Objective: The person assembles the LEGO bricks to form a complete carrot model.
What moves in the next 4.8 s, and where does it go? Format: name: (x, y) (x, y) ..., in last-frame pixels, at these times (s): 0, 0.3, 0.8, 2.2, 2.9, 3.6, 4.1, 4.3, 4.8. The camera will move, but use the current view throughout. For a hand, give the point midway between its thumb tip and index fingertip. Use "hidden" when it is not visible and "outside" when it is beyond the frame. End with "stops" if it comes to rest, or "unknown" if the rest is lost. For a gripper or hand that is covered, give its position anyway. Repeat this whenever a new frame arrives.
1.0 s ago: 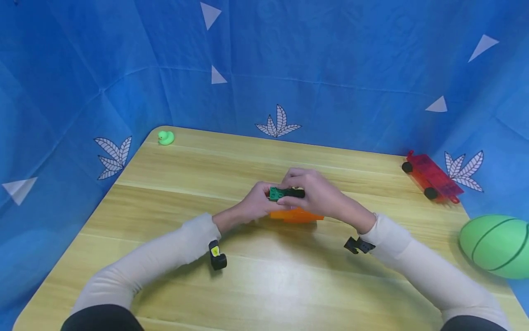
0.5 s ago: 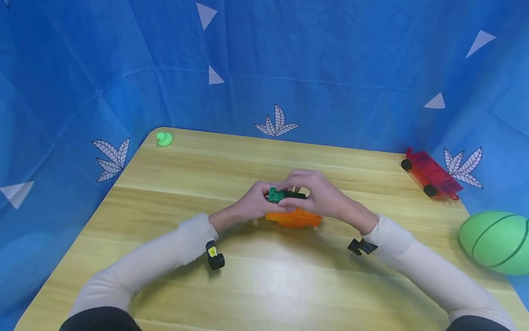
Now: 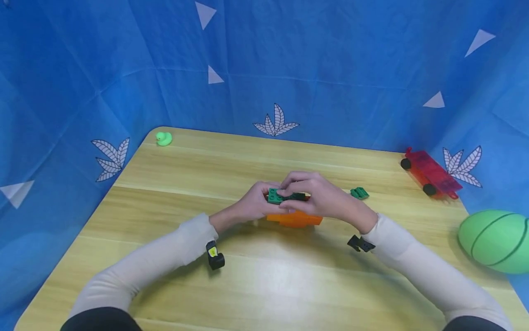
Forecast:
small green LEGO leaf piece: (360, 193) (360, 193) (360, 193) (327, 189) (323, 194) (321, 191) (318, 193) (318, 195) (320, 199)
right hand: (282, 204) (288, 205) (295, 208) (329, 194) (322, 199) (315, 194) (319, 199) (317, 199) (317, 207)

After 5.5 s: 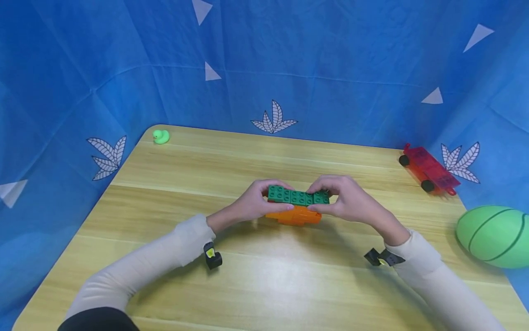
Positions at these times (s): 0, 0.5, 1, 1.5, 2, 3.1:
orange LEGO carrot model with green top: (293, 209) (293, 209) (292, 209) (292, 210) (293, 208) (286, 199)
small green LEGO leaf piece: (317, 198) (317, 198) (315, 199) (315, 200) (315, 199) (302, 181)
left hand: (295, 200) (292, 196) (288, 201) (289, 203) (271, 211) (274, 198)
right hand: (309, 203) (306, 203) (304, 204) (304, 205) (311, 216) (304, 202)

